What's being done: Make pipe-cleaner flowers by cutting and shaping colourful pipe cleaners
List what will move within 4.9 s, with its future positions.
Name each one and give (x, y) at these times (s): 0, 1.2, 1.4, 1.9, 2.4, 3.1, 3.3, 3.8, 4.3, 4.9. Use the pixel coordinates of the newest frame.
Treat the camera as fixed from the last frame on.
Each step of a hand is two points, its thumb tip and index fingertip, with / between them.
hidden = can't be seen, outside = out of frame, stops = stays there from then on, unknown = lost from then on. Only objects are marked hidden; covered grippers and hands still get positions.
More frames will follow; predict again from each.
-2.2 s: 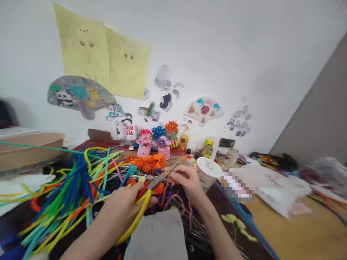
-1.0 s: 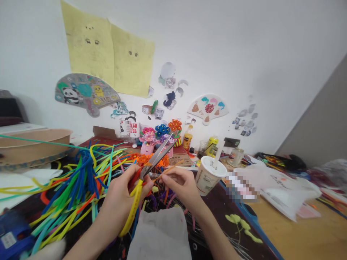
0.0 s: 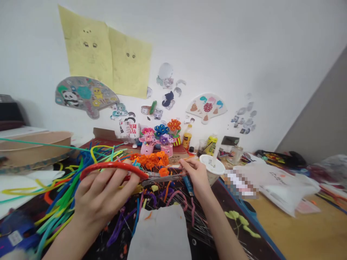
scissors with red and yellow handles: (145, 180) (139, 173) (140, 171) (139, 170) (144, 175) (150, 180) stops
orange pipe-cleaner flower with stem: (165, 172) (149, 176) (149, 176) (145, 192) (144, 197) (154, 170) stops
left hand: (128, 175)/(136, 173) (152, 177)/(145, 179) (153, 178)/(145, 181) (155, 180)/(144, 182) unknown
right hand: (179, 158)/(180, 165) (169, 164)/(165, 172) (171, 164)/(166, 172) (157, 176)/(155, 177) (152, 185)/(152, 190) (169, 171)/(169, 185) stops

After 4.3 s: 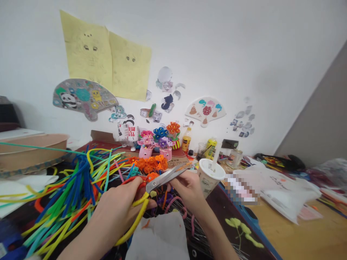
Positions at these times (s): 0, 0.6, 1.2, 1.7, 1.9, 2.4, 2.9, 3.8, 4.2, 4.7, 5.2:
orange pipe-cleaner flower with stem: (153, 177) (154, 178) (156, 177) (156, 180) (156, 180) (158, 178) (155, 180) (158, 181) (160, 181) (160, 178) (161, 178)
left hand: (145, 198)/(140, 200) (146, 195)/(140, 198) (145, 198)/(143, 195) (146, 197)/(143, 198) (147, 196)/(142, 199) (146, 198)/(141, 198) (146, 198)/(145, 196) (146, 202)/(145, 201) (147, 203)/(145, 204) (149, 201)/(147, 201) (149, 201)/(147, 205)
right hand: (169, 175)/(169, 192) (168, 176)/(170, 192) (170, 176)/(171, 187) (168, 178)/(168, 189) (169, 177)/(172, 190) (170, 177)/(171, 187) (169, 178)/(167, 188) (171, 178)/(173, 191) (172, 179)/(176, 191) (173, 176)/(175, 188) (173, 175)/(175, 186)

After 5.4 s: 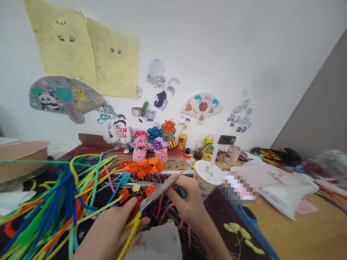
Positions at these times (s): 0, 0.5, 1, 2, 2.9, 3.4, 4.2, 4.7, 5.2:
orange pipe-cleaner flower with stem: (152, 190) (155, 189) (151, 188) (145, 197) stops
left hand: (141, 215)/(139, 220) (138, 214)/(136, 220) (139, 215)/(138, 216) (140, 216)/(138, 219) (141, 216)/(138, 220) (139, 220)/(138, 215) (142, 219)/(138, 223) (139, 222)/(136, 221) (138, 225)/(137, 218)
right hand: (166, 186)/(168, 199) (166, 186)/(171, 199) (165, 184)/(165, 194) (158, 192)/(157, 205) (159, 191)/(159, 205) (157, 194)/(153, 206) (158, 193)/(161, 209) (158, 193)/(162, 208) (159, 194)/(156, 206)

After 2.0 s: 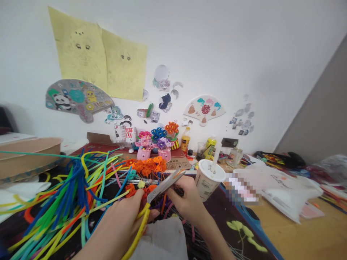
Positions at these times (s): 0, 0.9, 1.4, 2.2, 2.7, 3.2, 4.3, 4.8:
left hand: (147, 208)/(144, 211) (148, 208)/(144, 212) (146, 211)/(145, 207) (148, 210)/(144, 214) (146, 213)/(143, 212) (146, 215)/(145, 209) (147, 210)/(146, 212) (148, 211)/(146, 212)
right hand: (165, 185)/(163, 196) (165, 183)/(165, 196) (164, 186)/(160, 196) (164, 185)/(167, 200) (165, 185)/(168, 199) (166, 185)/(163, 196) (164, 187)/(167, 203) (165, 185)/(165, 198)

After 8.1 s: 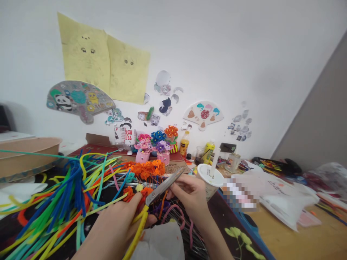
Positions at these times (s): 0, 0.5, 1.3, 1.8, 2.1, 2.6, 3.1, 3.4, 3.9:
scissors with red and yellow handles: (149, 200) (148, 202) (149, 200) (149, 202) (149, 202) (150, 201) (148, 197) (142, 191) (151, 201)
orange pipe-cleaner flower with stem: (147, 192) (147, 194) (153, 207) (153, 208) (153, 207) (153, 206) (154, 205) (152, 213) (149, 195)
left hand: (141, 214)/(141, 214) (140, 214)/(139, 217) (144, 214)/(145, 208) (144, 215)/(144, 212) (143, 214)/(142, 214) (147, 215)/(141, 221) (149, 208)/(144, 212) (148, 198)/(141, 207) (152, 212)/(147, 216)

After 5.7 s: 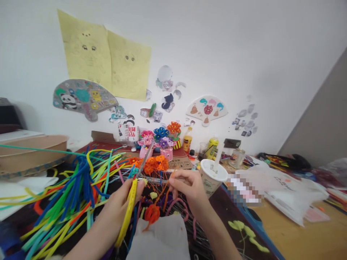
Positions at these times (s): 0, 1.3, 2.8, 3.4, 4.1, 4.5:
scissors with red and yellow handles: hidden (136, 178) (133, 168) (132, 178) (146, 190) (147, 191)
orange pipe-cleaner flower with stem: (153, 213) (149, 209) (147, 204) (158, 179) (164, 176) (164, 176)
right hand: (166, 180)/(170, 187) (144, 210)/(146, 198) (145, 209)/(145, 204) (157, 176)/(156, 178) (161, 176)/(160, 172) (162, 179)/(160, 175)

